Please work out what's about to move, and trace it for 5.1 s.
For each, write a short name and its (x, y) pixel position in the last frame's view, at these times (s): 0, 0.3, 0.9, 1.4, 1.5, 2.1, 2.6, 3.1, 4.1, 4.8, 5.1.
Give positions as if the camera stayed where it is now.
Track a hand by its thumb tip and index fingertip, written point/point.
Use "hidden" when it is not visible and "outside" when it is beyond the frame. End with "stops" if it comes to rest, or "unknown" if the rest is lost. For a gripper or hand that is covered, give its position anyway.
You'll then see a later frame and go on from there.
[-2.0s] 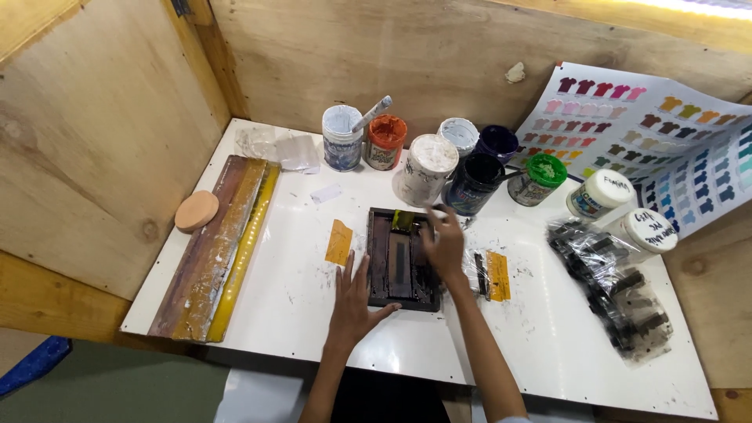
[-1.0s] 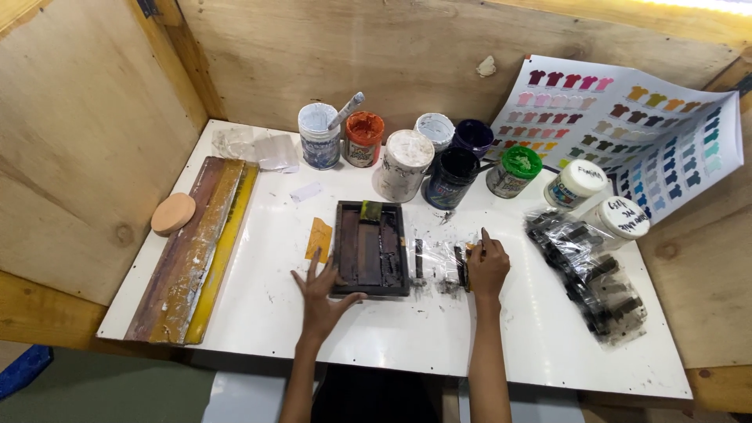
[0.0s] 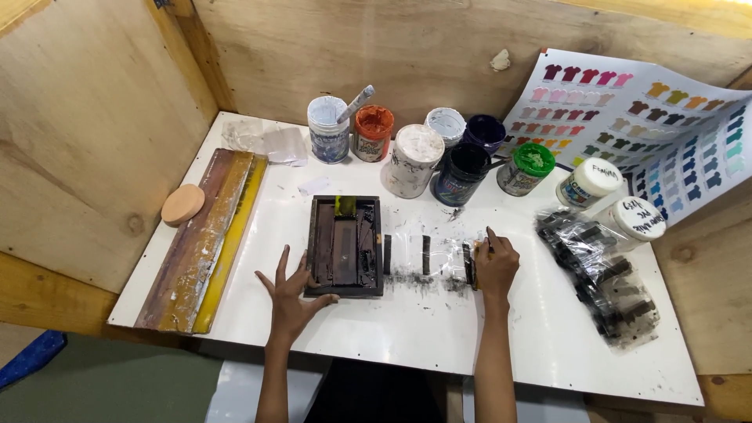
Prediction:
small yellow-green squeegee: (345, 207) (345, 207) (345, 207) (345, 207) (345, 207) (345, 207) (331, 207) (315, 215) (323, 230) (324, 285) (319, 292)
left hand: (338, 293)/(320, 290) (343, 297)/(324, 292) (343, 295)/(328, 287) (345, 293)/(328, 288) (346, 294)/(335, 278) (347, 297)/(331, 285) (367, 298)/(325, 249) (367, 297)/(316, 248) (367, 296)/(316, 247) (360, 297)/(320, 247) (361, 297)/(320, 247)
right hand: (488, 242)/(489, 229) (489, 242)/(488, 231) (488, 243)/(488, 236) (487, 243)/(488, 237) (486, 243)/(488, 238) (452, 238)/(449, 228) (367, 212)/(360, 195) (363, 217)/(362, 208) (370, 235)/(361, 229) (365, 278)/(352, 267) (363, 279)/(354, 271)

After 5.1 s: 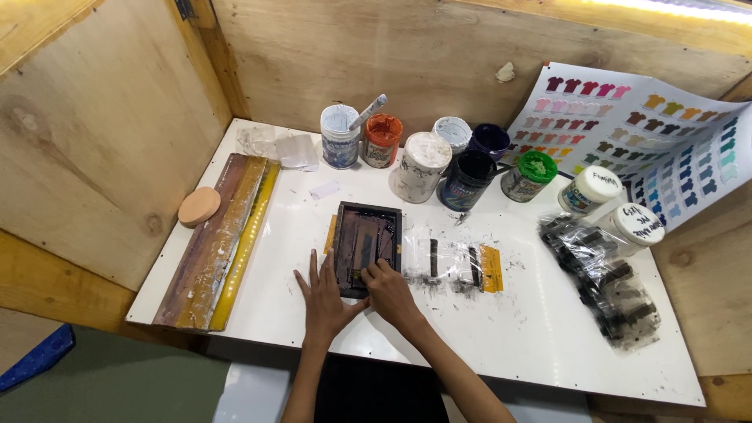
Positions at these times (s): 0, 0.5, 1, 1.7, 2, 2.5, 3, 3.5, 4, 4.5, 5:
small yellow-green squeegee: (362, 276) (374, 249) (361, 271) (361, 255) (362, 246) (365, 232) (367, 223) (368, 219) (367, 233) (361, 266) (358, 286)
right hand: (373, 282)/(364, 274) (383, 253)/(381, 247) (369, 274)/(366, 266) (364, 259)/(363, 248) (364, 248)/(366, 239) (366, 235)/(368, 224) (368, 226)/(369, 214) (369, 219)/(368, 213) (375, 245)/(367, 238) (373, 270)/(363, 265) (368, 293)/(358, 285)

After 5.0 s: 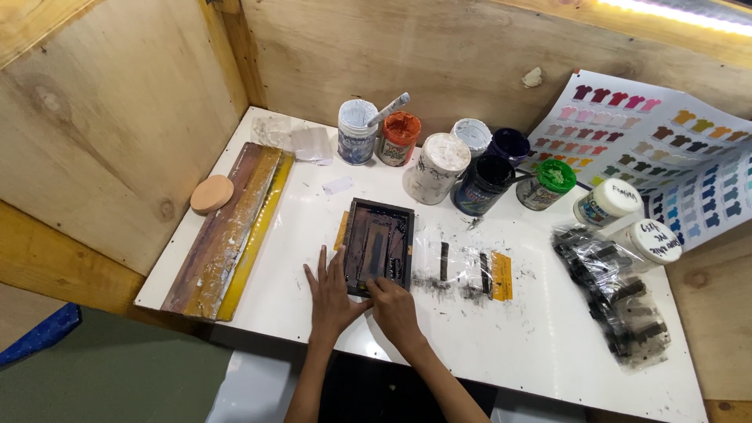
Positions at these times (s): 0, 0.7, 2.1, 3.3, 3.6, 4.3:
small yellow-green squeegee: (368, 286) (369, 283) (370, 277) (371, 275) (370, 274) (375, 250)
right hand: (377, 292)/(367, 284) (380, 293)/(367, 278) (380, 282)/(375, 274) (380, 279)/(374, 266) (379, 279)/(374, 264) (380, 254)/(379, 236)

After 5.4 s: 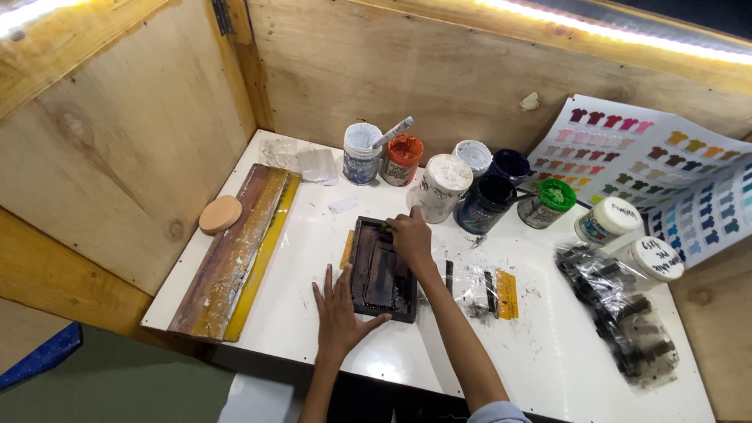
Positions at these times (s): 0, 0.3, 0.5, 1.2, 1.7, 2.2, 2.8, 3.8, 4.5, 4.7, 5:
small yellow-green squeegee: (387, 229) (385, 236) (384, 248) (381, 282) (378, 238) (374, 269) (376, 276) (363, 290) (388, 282) (391, 294) (389, 295)
right hand: (394, 225)/(387, 223) (401, 238)/(388, 229) (399, 255)/(386, 244) (390, 285)/(383, 284) (382, 238)/(378, 234) (389, 268)/(378, 268) (397, 273)/(382, 274) (373, 288)/(360, 292) (407, 283)/(386, 274) (403, 295)/(386, 283) (398, 302)/(385, 286)

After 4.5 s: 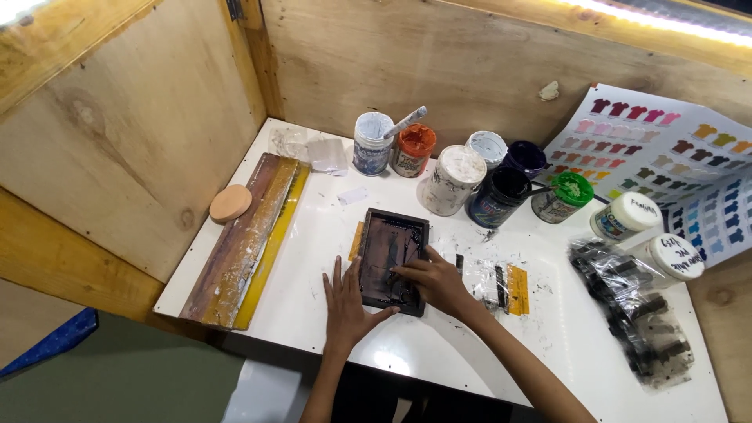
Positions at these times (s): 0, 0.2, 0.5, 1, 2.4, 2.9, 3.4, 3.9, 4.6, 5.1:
small yellow-green squeegee: (395, 276) (398, 288) (396, 289) (398, 288) (392, 241) (395, 230) (390, 234) (386, 271) (393, 250) (330, 203)
left hand: (400, 309)/(357, 257) (400, 309)/(357, 257) (400, 308)/(358, 257) (400, 309)/(358, 257) (397, 305)/(359, 257) (397, 305)/(358, 258) (396, 305)/(357, 257) (393, 307)/(359, 258) (396, 309)/(359, 262) (387, 307)/(364, 289)
right hand: (415, 277)/(394, 268) (410, 289)/(393, 277) (405, 296)/(392, 280) (407, 292)/(396, 272) (393, 248)/(395, 234) (396, 227)/(399, 215) (399, 232)/(393, 230) (394, 273)/(387, 271) (405, 252)/(394, 241) (436, 220)/(439, 204)

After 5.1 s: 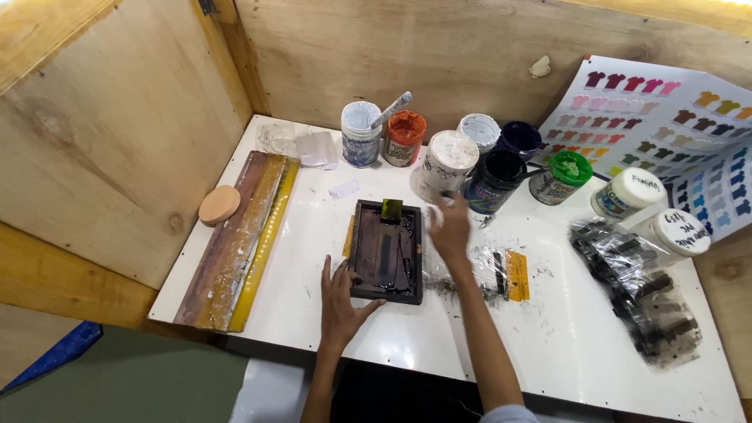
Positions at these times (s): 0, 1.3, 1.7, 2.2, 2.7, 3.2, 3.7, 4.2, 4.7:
small black screen-printing frame: (387, 251) (316, 241) (322, 243) stops
clear plastic strip with black bars: (482, 269) (441, 267) (460, 275) (574, 260) (664, 201) (666, 218) (649, 263) (643, 260) (650, 282)
left hand: (385, 300)/(360, 283) (323, 290)/(298, 289) (325, 292)/(300, 289) (328, 290)/(304, 284) stops
right hand: (431, 208)/(433, 192) (518, 263)/(517, 257) (550, 267)/(548, 263) (681, 245)/(674, 245) outside outside (727, 312)/(725, 310) (696, 308)/(725, 313) (706, 334)/(732, 333)

